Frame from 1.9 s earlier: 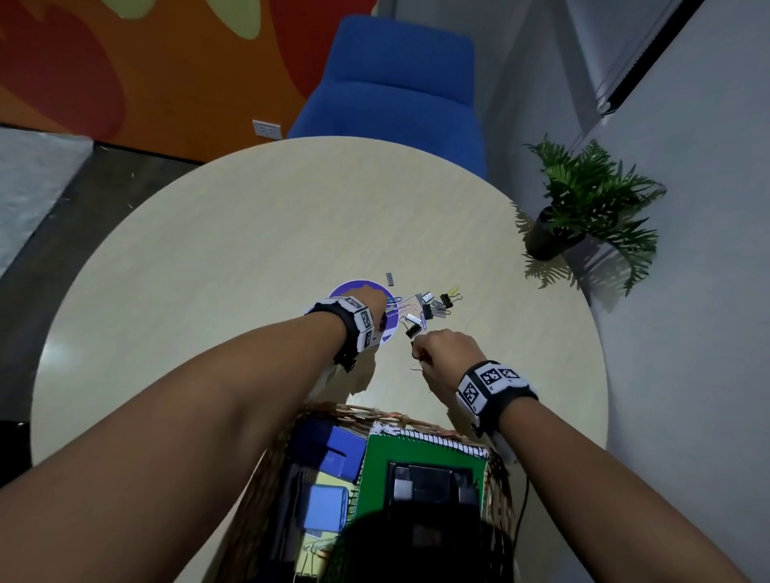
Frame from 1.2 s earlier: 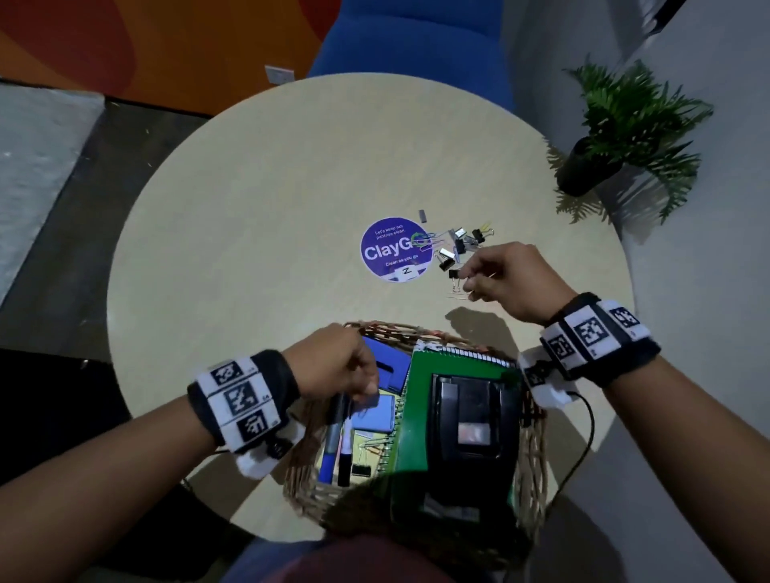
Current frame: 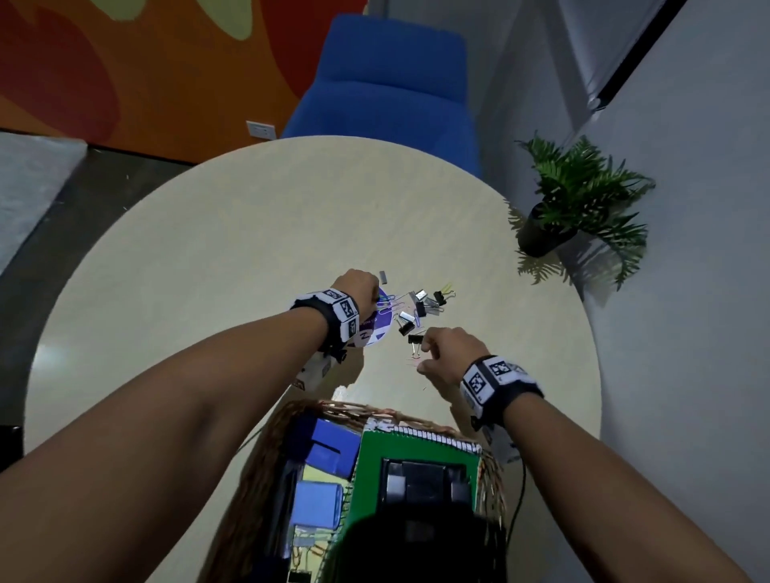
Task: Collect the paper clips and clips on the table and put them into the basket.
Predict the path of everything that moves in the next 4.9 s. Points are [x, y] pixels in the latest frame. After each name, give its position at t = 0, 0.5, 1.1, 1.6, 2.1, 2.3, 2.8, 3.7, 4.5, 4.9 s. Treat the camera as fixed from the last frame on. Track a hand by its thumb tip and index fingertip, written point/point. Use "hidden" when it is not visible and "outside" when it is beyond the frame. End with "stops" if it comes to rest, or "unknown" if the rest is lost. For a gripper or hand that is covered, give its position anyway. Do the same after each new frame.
black binder clip: [415, 340] [415, 340] [415, 340] [415, 340] [415, 340] [417, 338] [423, 336] [332, 485] hidden hidden
black binder clip: [405, 328] [405, 328] [405, 328] [405, 328] [405, 328] [405, 328] [405, 328] [405, 328] [416, 315] [422, 309]
small grey staple strip: [383, 278] [383, 278] [383, 278] [383, 278] [383, 278] hidden hidden [276, 477] hidden hidden
pink paper clip: [415, 359] [412, 353] [367, 433] [287, 537] hidden hidden hidden hidden hidden hidden
left hand: [371, 303]/[367, 303] [370, 305]/[369, 309] [292, 452]/[315, 454] [254, 435]/[280, 432] [357, 295]/[368, 289] [371, 287]/[383, 287] [376, 275]/[366, 276] [266, 480]/[289, 461] [410, 331]/[411, 327] [421, 324]/[415, 321]
right hand: [420, 367]/[426, 354] [427, 351]/[427, 357] [379, 430]/[372, 431] [309, 512]/[293, 509] [422, 346]/[416, 330] [424, 348]/[420, 337] [425, 346]/[422, 342] [328, 507]/[313, 487] [444, 313]/[434, 297] [458, 312]/[446, 305]

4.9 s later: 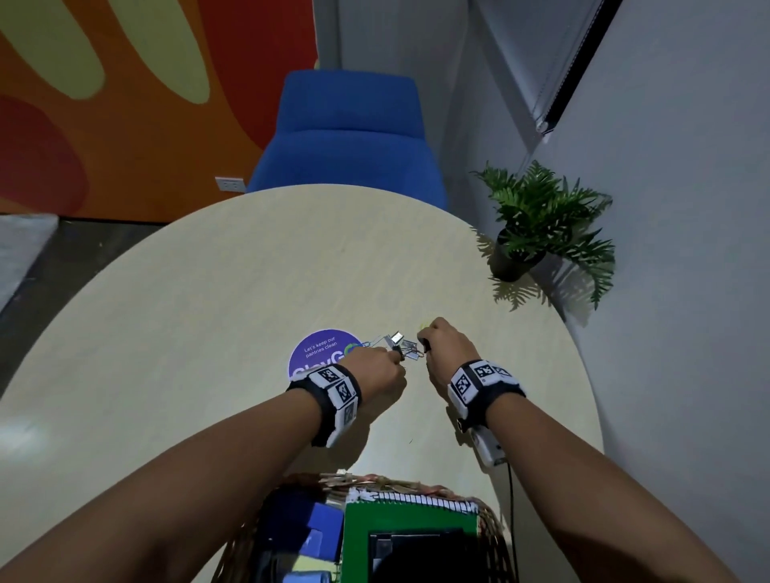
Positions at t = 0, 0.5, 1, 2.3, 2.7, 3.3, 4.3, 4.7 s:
black binder clip: [398, 353] [330, 398] outside hidden hidden hidden hidden hidden
black binder clip: [425, 344] [411, 350] outside hidden hidden hidden hidden hidden
black binder clip: [397, 353] [397, 353] [397, 353] [393, 354] [396, 340] [358, 455] hidden hidden
left hand: [397, 372]/[392, 368] [333, 418]/[346, 402] outside/[278, 568] [354, 342]/[355, 339] [335, 335]/[348, 336] [265, 551]/[278, 549] [343, 333]/[349, 324] [391, 341]/[385, 333]
right hand: [437, 351]/[424, 345] [408, 366]/[401, 358] outside [406, 366]/[391, 355] [398, 351]/[388, 334] [362, 466]/[354, 445] [419, 367]/[415, 355] [414, 353]/[412, 351]

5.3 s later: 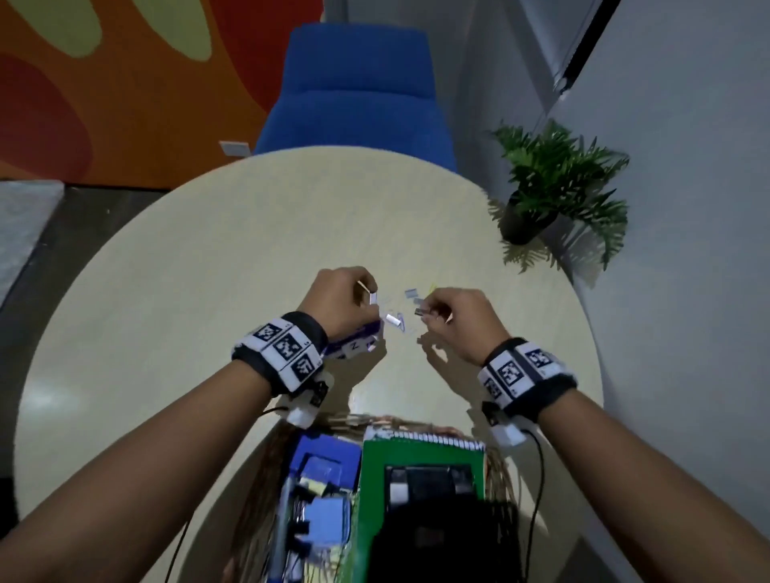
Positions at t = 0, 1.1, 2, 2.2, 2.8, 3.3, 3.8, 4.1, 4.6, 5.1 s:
shiny staple strip: [393, 320] [393, 320] [393, 320] [393, 320] [393, 320] [393, 320] [393, 320] [385, 311] [368, 294] hidden
red paper clip: hidden [422, 318] [422, 318] [422, 318] [422, 318] [422, 318] [422, 318] [422, 314] [423, 319] [345, 447]
left hand: [374, 306]/[374, 297] [301, 368]/[312, 350] [406, 285]/[401, 288] [393, 275]/[400, 277] [302, 463]/[313, 456] [260, 432]/[279, 424] [381, 324]/[383, 323] [392, 318]/[393, 320] [371, 299]/[372, 297] [289, 451]/[305, 454]
right hand: [425, 318]/[423, 317] [391, 391]/[386, 375] [423, 298]/[424, 300] [424, 298]/[421, 298] [367, 420]/[361, 416] [372, 457]/[353, 435] [443, 325]/[432, 314] [430, 318]/[427, 317] [439, 316]/[431, 324] [354, 443]/[344, 446]

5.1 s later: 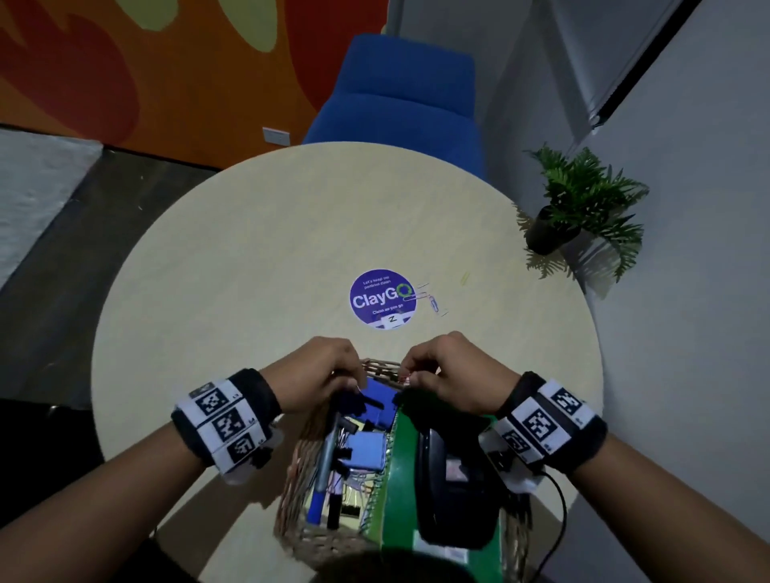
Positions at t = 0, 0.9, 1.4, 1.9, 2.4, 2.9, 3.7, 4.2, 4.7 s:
blue paper clip: [433, 304] [433, 304] [433, 304] [433, 304] [433, 304] [433, 304] [443, 301] [450, 298] [401, 402]
white paper clip: [442, 314] hidden hidden [439, 318] [393, 424] hidden hidden hidden hidden
left hand: [351, 382]/[363, 387] [397, 291]/[390, 291] [399, 302]/[402, 301] [377, 329]/[381, 326] [308, 390]/[324, 393] [370, 293]/[371, 289] [415, 293]/[412, 291] [393, 295]/[395, 298] [338, 400]/[353, 401]
right hand: [411, 379]/[401, 381] [452, 315]/[447, 311] [446, 318]/[450, 316] [444, 316]/[435, 316] [394, 404]/[387, 412] [457, 329]/[455, 316] [439, 300]/[439, 301] [456, 301]/[448, 300] [412, 401]/[392, 402]

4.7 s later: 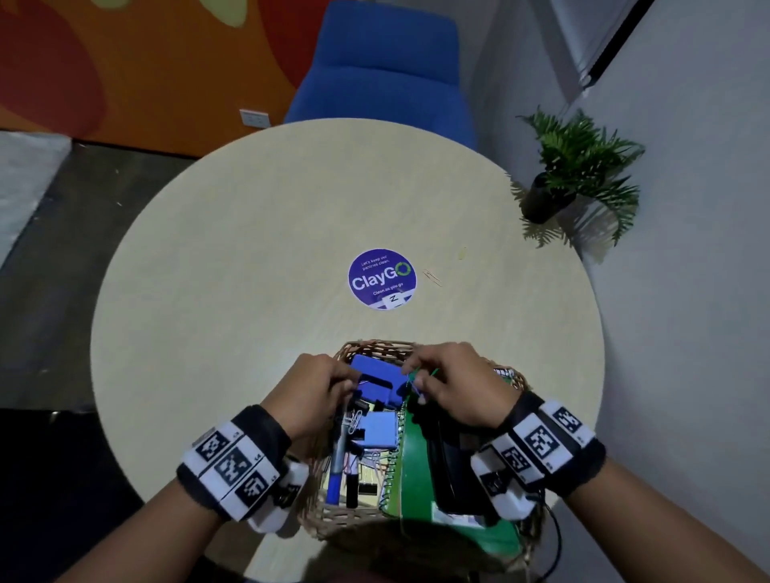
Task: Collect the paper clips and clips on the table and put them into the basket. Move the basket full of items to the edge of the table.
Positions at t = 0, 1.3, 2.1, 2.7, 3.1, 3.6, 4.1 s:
wicker basket of stationery: [419, 451] [419, 451] [419, 451] [419, 451] [419, 451] [419, 443] [451, 381]
yellow paper clip: [463, 255] hidden [458, 338] [389, 441] hidden hidden hidden
pale pink paper clip: [431, 278] hidden [374, 371] hidden hidden hidden hidden
left hand: [349, 381]/[364, 382] [434, 276]/[421, 281] [381, 356]/[383, 352] [301, 405]/[318, 408] [306, 446]/[322, 419] [327, 465]/[349, 425] [386, 324]/[402, 321]
right hand: [424, 377]/[404, 379] [490, 276]/[476, 274] [461, 341]/[452, 342] [398, 435]/[384, 427] [537, 437]/[548, 425] [531, 472]/[517, 461] [553, 449]/[537, 437]

